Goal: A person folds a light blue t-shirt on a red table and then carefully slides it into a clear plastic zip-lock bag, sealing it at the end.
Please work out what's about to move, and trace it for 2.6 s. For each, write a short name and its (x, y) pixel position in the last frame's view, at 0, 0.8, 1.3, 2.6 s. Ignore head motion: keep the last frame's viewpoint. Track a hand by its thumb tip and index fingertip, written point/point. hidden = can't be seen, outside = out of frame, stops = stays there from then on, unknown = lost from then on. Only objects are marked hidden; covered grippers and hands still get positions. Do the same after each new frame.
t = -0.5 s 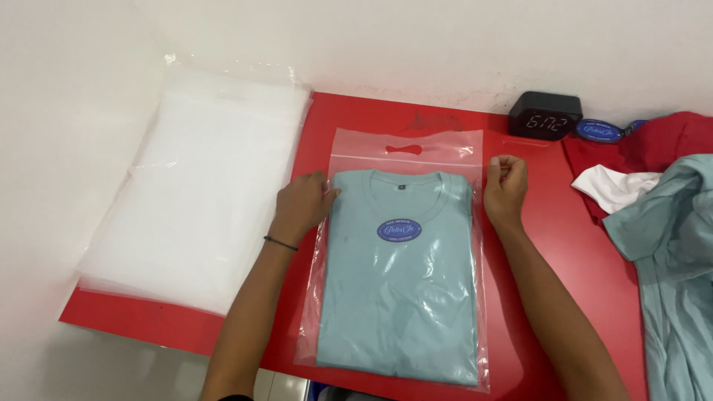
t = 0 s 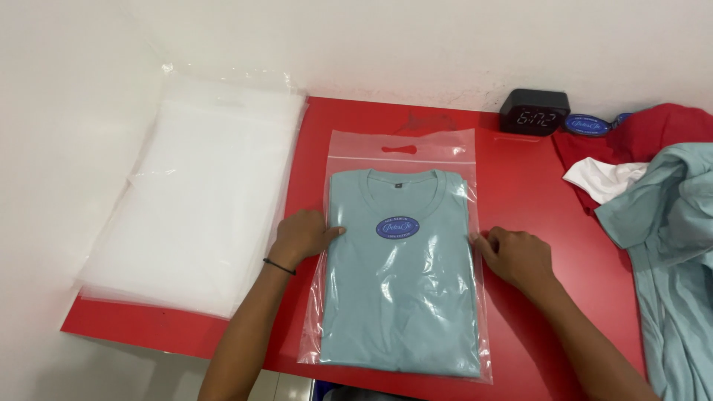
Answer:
light blue t-shirt in clear plastic bag: (398, 258) (332, 215) (205, 208) (192, 200)
left hand: (341, 227)/(321, 244) (266, 185)/(258, 190) (127, 172)/(122, 178) (183, 189)/(152, 181)
right hand: (474, 237)/(494, 252) (410, 214)/(417, 222) (288, 211)/(291, 214) (271, 251)/(279, 234)

